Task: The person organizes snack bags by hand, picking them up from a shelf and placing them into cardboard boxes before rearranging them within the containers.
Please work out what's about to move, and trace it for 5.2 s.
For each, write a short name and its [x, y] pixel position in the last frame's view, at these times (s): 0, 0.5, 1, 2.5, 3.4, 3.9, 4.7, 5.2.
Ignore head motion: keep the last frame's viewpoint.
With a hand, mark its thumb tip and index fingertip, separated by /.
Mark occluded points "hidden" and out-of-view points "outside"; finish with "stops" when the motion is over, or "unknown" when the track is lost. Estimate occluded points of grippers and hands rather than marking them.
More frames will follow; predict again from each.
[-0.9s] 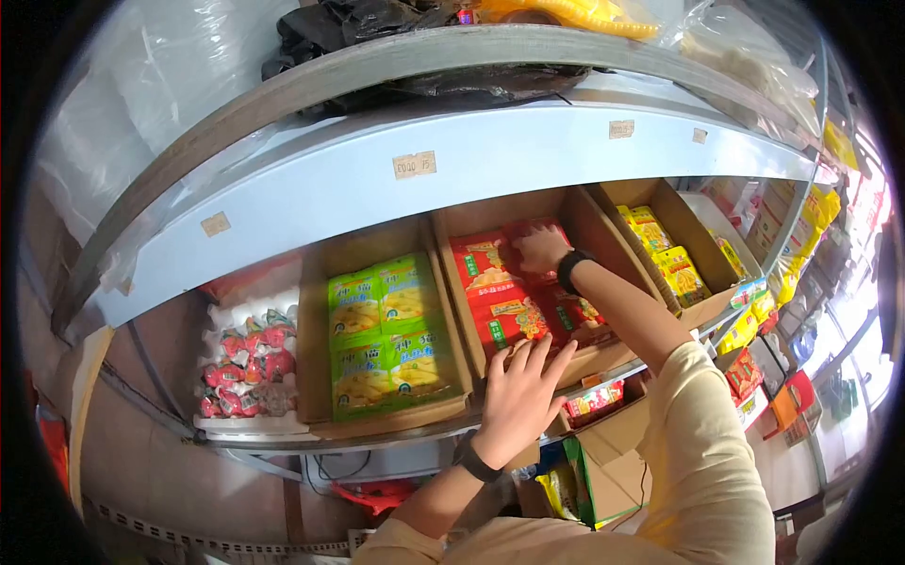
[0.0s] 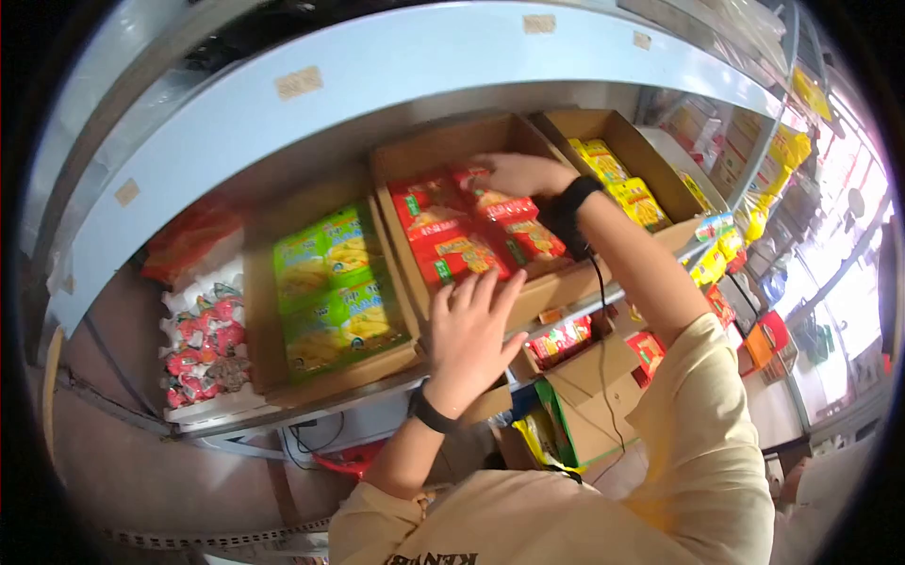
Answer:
red snack bag: hidden [697, 330] [697, 330] [704, 361] [586, 277] [478, 266] [464, 267] [456, 261]
left hand: [520, 333]/[520, 273] [610, 413]/[615, 403] [673, 416]/[675, 401] [692, 376]/[691, 376] [553, 342]/[556, 330] [458, 248]/[435, 233] [471, 282]/[460, 287] [473, 285]/[461, 282]
right hand: [461, 185]/[463, 170] [750, 334]/[742, 317] [736, 401]/[732, 402] [711, 383]/[705, 376] [623, 322]/[633, 285] [496, 236]/[488, 217] [481, 262]/[445, 250] [455, 237]/[423, 228]

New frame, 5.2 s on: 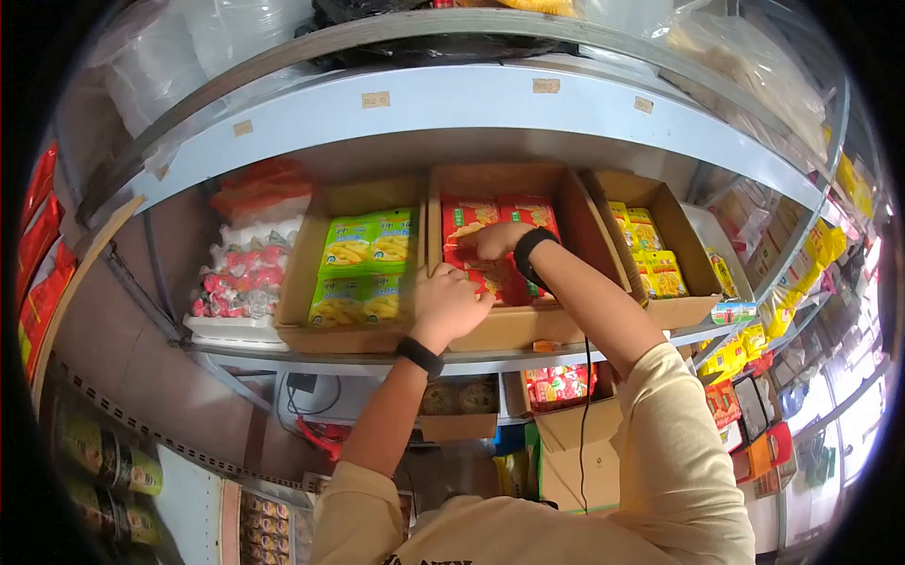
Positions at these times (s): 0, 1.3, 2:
red snack bag: [477, 275] [520, 280] hidden
left hand: [481, 296]/[473, 293] [651, 455]/[671, 436] [680, 435]/[673, 435]
right hand: [483, 256]/[460, 243] [705, 479]/[703, 469] [698, 433]/[707, 422]

